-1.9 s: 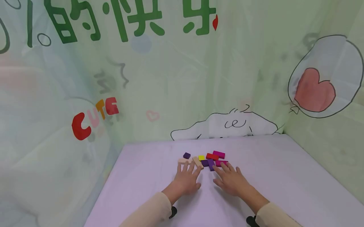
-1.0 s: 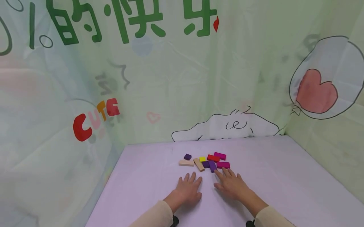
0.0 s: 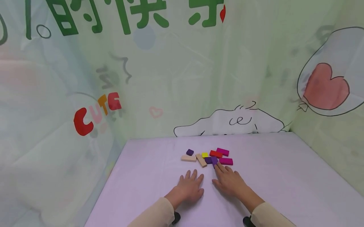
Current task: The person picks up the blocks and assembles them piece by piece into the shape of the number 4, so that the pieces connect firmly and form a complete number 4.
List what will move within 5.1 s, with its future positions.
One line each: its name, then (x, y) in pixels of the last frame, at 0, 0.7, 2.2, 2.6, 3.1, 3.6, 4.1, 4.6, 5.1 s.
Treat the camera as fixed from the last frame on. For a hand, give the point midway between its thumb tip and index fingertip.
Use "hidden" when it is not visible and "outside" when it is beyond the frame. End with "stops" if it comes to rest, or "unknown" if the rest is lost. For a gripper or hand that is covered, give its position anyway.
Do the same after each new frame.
long purple block: (215, 162) (216, 165) (217, 168) (217, 169) (217, 171) (216, 177) (216, 180) (216, 181) (216, 183)
right hand: (222, 174) (223, 179) (224, 183) (224, 185) (223, 187) (223, 195) (223, 198) (223, 199) (224, 202)

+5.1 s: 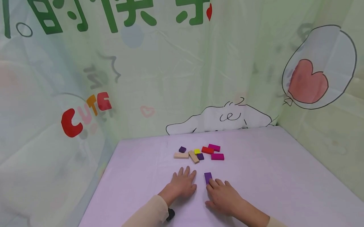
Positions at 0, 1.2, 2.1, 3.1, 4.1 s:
left hand: (204, 178) (204, 177) (219, 162) (222, 163) (219, 168)

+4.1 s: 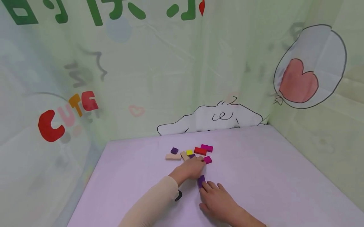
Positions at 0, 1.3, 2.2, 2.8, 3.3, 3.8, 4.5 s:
long magenta block: (206, 161) (202, 165) (201, 167) stops

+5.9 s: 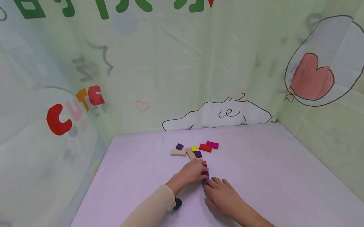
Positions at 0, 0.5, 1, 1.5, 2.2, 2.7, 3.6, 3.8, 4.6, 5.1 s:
long purple block: (206, 180) (202, 193) stops
long magenta block: (206, 166) (205, 171) (206, 175) (206, 176) (207, 182) stops
small yellow block: (195, 149) (195, 149) (195, 149) (195, 149) (195, 149) (195, 149) (194, 148) (194, 148) (195, 148) (200, 157)
left hand: (216, 175) (216, 179) (216, 183) (216, 183) (217, 191) stops
right hand: (213, 194) (216, 176) (213, 154) (209, 148) (206, 146) (203, 146) (202, 148) (202, 148) (203, 149) (208, 158)

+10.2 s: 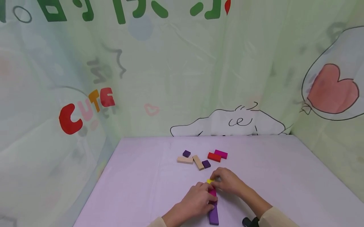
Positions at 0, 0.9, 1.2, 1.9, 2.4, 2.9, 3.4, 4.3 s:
long red block: (214, 157) (214, 157) (214, 157) (214, 157) (214, 157) (213, 157) (214, 158) (218, 164)
right hand: (219, 183) (219, 184) (219, 184) (220, 184) (222, 172) (223, 164) (223, 167) (226, 174)

